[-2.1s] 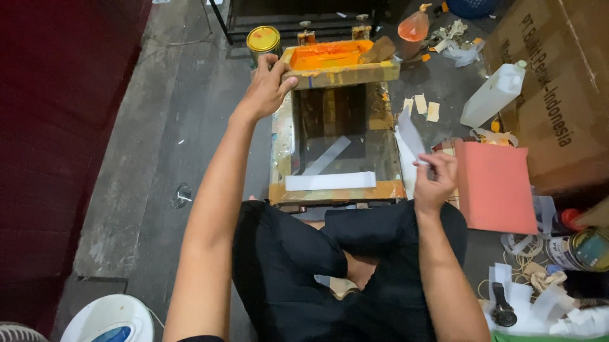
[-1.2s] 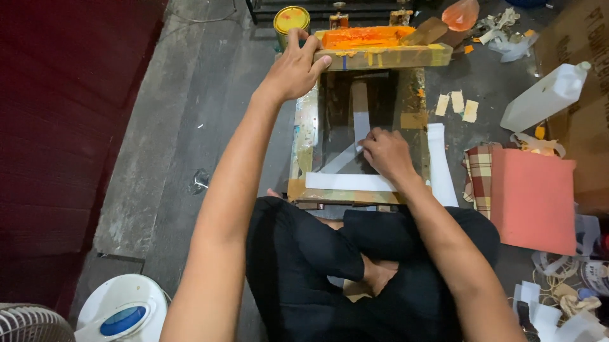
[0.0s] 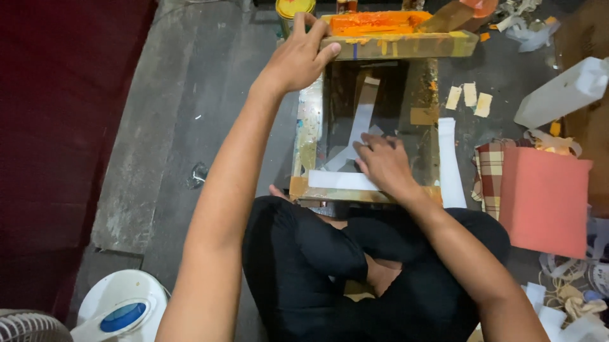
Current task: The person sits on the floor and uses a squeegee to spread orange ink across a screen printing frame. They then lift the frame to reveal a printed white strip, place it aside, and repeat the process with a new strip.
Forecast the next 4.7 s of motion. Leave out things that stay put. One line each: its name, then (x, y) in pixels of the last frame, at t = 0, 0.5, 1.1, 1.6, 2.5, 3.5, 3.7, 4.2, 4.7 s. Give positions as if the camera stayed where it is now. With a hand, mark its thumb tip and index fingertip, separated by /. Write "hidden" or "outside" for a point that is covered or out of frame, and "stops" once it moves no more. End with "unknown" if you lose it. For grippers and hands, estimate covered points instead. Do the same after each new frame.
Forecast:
wooden screen printing frame with orange ink: (388, 34) (385, 36) (381, 36) (383, 39) (364, 78) stops
small wooden squeegee: (446, 18) (446, 18) (446, 18) (446, 18) (446, 18) (446, 18) (446, 18) (403, 108) (327, 127)
left hand: (333, 47)/(325, 29) (329, 52)/(322, 35) (329, 53)/(323, 35) (328, 57)/(323, 41) (326, 136)/(318, 122) (329, 142)/(322, 126) (330, 143)/(319, 126) (326, 142)/(320, 128) (346, 139)/(345, 106)
right hand: (359, 161)/(357, 141) (364, 144)/(361, 124) (368, 143)/(362, 122) (370, 145)/(362, 123) (374, 158)/(369, 145) (435, 159)/(435, 152) (435, 161)/(436, 154) (418, 119)/(436, 113) (365, 135)/(359, 124)

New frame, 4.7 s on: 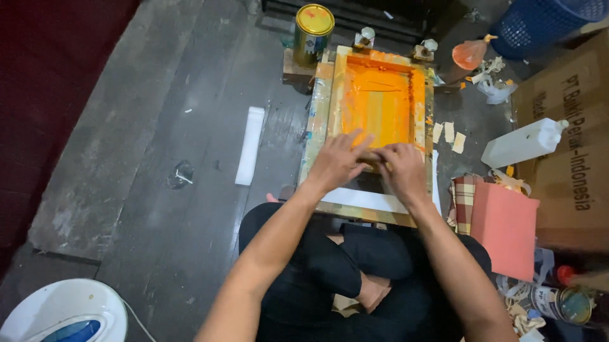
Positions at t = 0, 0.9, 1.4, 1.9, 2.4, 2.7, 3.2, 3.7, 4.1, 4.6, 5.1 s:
small wooden squeegee: (372, 155) (408, 101) (396, 103) (398, 130) (397, 157) (400, 150) (400, 100) (393, 114) (386, 149) (390, 159) (395, 110)
left hand: (364, 164)/(372, 136) (392, 103)/(396, 99) (375, 109)/(384, 99) (378, 138)/(383, 128) (376, 164)/(378, 163) (377, 156)/(379, 156) (381, 108)/(383, 100) (373, 125)/(376, 112) (361, 157)/(368, 143) (365, 166)/(369, 155) (373, 113)/(378, 109)
right hand: (380, 163)/(377, 153) (419, 175)/(417, 178) (419, 174)/(423, 173) (421, 175)/(421, 175) stops

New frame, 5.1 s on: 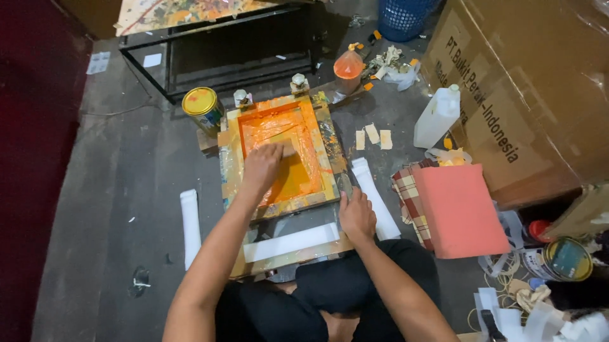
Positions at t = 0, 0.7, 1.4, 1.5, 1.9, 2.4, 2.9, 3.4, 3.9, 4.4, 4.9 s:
small wooden squeegee: (280, 150) (280, 160) (287, 197) (287, 198) (277, 178) (277, 136) (282, 164) (289, 192) (291, 189) (281, 138) (286, 153)
left hand: (278, 154)/(281, 148) (284, 171)/(281, 163) (285, 202)/(289, 197) (281, 202)/(288, 197) (275, 185)/(280, 173) (273, 141)/(277, 135) (285, 174)/(282, 164) (285, 204)/(286, 195) (287, 197)/(288, 191) (278, 141)/(282, 137) (286, 159)/(289, 153)

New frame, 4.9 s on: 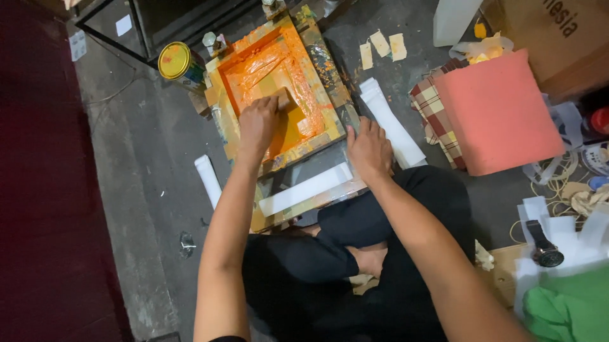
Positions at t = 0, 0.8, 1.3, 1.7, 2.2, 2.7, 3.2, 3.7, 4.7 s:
small wooden squeegee: (274, 100) (292, 143) (280, 121) (261, 79) (269, 93) (286, 128) (293, 144) (271, 98) (285, 125)
left hand: (276, 107)/(277, 100) (294, 155)/(292, 144) (284, 132)/(283, 117) (259, 81)/(260, 83) (278, 101)/(272, 98) (294, 139)/(287, 127) (295, 156)/(293, 142) (278, 108)/(276, 94) (292, 134)/(286, 123)

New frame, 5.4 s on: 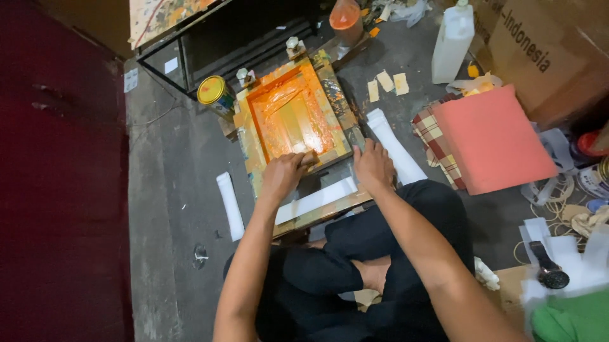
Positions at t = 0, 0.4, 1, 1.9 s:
small wooden squeegee: (303, 159) (288, 141) (284, 113) (302, 162)
left hand: (304, 169)/(304, 157) (293, 150)/(290, 137) (294, 121)/(287, 112) (306, 166)/(304, 162)

